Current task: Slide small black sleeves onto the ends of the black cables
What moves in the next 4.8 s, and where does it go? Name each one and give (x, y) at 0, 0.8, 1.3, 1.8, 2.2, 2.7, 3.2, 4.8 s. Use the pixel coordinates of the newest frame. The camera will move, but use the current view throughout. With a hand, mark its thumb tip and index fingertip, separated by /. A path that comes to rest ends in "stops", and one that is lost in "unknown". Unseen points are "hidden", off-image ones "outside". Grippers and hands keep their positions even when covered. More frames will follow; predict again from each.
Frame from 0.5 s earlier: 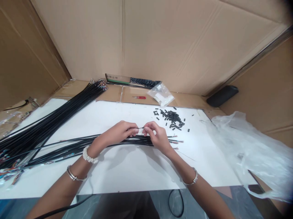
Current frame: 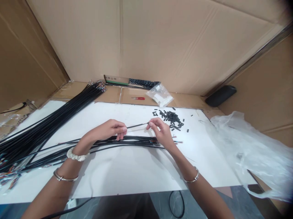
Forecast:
black cable: (95, 133) (94, 134) (94, 138) (95, 139) (106, 134) (108, 129) (116, 134) (116, 134)
left hand: (129, 129)/(126, 137) (130, 129)/(134, 130) (136, 133)/(138, 132) (137, 133)/(136, 136) (123, 134)/(123, 134) (83, 138)/(88, 137) (92, 120)/(92, 118) (100, 88)/(100, 90)
right hand: (151, 123)/(149, 124) (147, 126)/(146, 131) (145, 128)/(146, 136) (146, 128)/(147, 136) (158, 118)/(157, 128) (172, 119)/(176, 128) (170, 117)/(166, 116) (158, 115)/(155, 114)

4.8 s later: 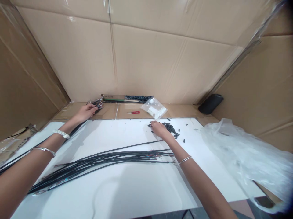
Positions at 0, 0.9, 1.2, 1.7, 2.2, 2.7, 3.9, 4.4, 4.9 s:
black cable: (53, 143) (78, 153) (79, 153) (79, 150) (79, 151) (79, 150) (79, 150) stops
small black sleeve: (150, 125) (140, 130) (141, 133) hidden hidden hidden hidden hidden (138, 136)
left hand: (98, 107)/(97, 109) (135, 132)/(137, 131) (136, 137)/(138, 138) (135, 140)/(136, 140) (136, 139)/(137, 140) (136, 140)/(137, 141) (134, 137)/(135, 138) stops
right hand: (153, 127)/(152, 126) (140, 133)/(141, 131) (142, 134)/(141, 134) (139, 134)/(140, 143) (138, 136)/(141, 143) (139, 136)/(142, 143) (140, 136)/(138, 139) (140, 138)/(139, 137) (142, 135)/(139, 136)

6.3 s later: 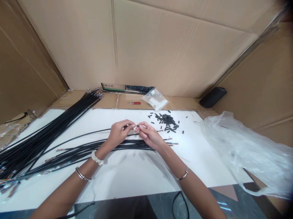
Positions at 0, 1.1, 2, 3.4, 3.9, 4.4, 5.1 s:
small black sleeve: (138, 126) (135, 128) (133, 132) (133, 132) (135, 130) (132, 133) (135, 133)
left hand: (134, 126)/(135, 128) (136, 131)/(135, 126) (131, 132)/(130, 137) (131, 132)/(131, 137) (130, 132)/(133, 135) (130, 133)/(130, 140) (130, 134)/(132, 137)
right hand: (140, 126)/(140, 126) (137, 128)/(137, 130) (135, 130)/(136, 133) (136, 131)/(135, 136) (137, 128)/(137, 137) (134, 131)/(134, 138) (137, 130)/(139, 138)

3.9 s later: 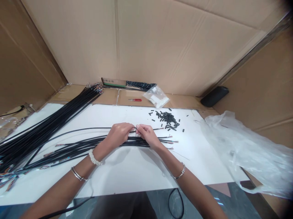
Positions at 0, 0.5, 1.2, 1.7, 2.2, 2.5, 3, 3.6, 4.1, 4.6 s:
black cable: (80, 129) (79, 132) (80, 131) (80, 134) (80, 133) (81, 133) (81, 135) (81, 134) (80, 136) (81, 141)
left hand: (131, 129)/(133, 132) (131, 130)/(130, 136) (130, 131)/(132, 134) (133, 130)/(134, 131) (133, 130)/(135, 132) (132, 131)/(135, 131) (131, 130)/(134, 132) (133, 131)/(135, 131) (134, 131)/(136, 131) (133, 134)/(132, 139)
right hand: (137, 125)/(137, 134) (135, 128)/(134, 135) (137, 127)/(139, 135) (140, 124)/(139, 131) (140, 127)/(139, 131) (139, 127)/(139, 133) (139, 125)/(141, 135) (139, 128)/(139, 134) (139, 127)/(139, 133) (136, 131)/(138, 137)

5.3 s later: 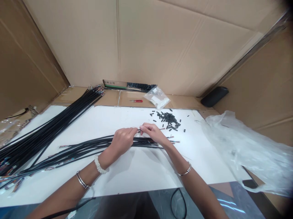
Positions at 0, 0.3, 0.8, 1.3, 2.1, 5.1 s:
black cable: (87, 142) (88, 142) (88, 142) (89, 142) (91, 142) (83, 151)
left hand: (133, 132)/(135, 135) (135, 131)/(136, 132) (136, 132)/(136, 133) (137, 132)/(137, 135) (140, 131)/(140, 131) (173, 200)/(176, 197)
right hand: (141, 126)/(141, 135) (143, 127)/(142, 129) (142, 128)/(143, 133) (142, 127)/(144, 135) (144, 126)/(148, 134) (144, 125)/(148, 134)

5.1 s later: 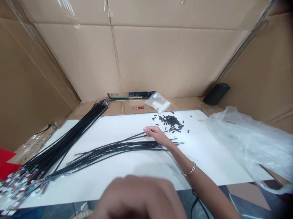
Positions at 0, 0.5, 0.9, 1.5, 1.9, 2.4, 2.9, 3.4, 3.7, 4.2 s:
black cable: (94, 155) (97, 152) (100, 151) (99, 151) (99, 150) (100, 150) (99, 150) (98, 150) stops
small black sleeve: hidden hidden hidden hidden hidden hidden (148, 128) (143, 126) (143, 127) (141, 128)
left hand: (164, 185)/(169, 184) (146, 133)/(145, 135) (145, 133)/(145, 141) (142, 134)/(142, 142) (140, 133)/(143, 135) (141, 131)/(143, 133) (141, 130)/(143, 132) (141, 129)/(142, 132) (139, 128)/(140, 130) (138, 128)/(140, 130)
right hand: (145, 128)/(150, 136) (146, 127)/(151, 135) (145, 130)/(149, 137) (142, 131)/(148, 138) (144, 128)/(146, 136) (146, 125)/(144, 134) (146, 130)/(144, 127) (146, 125)/(143, 127) (145, 127)/(143, 128) (143, 129)/(143, 130)

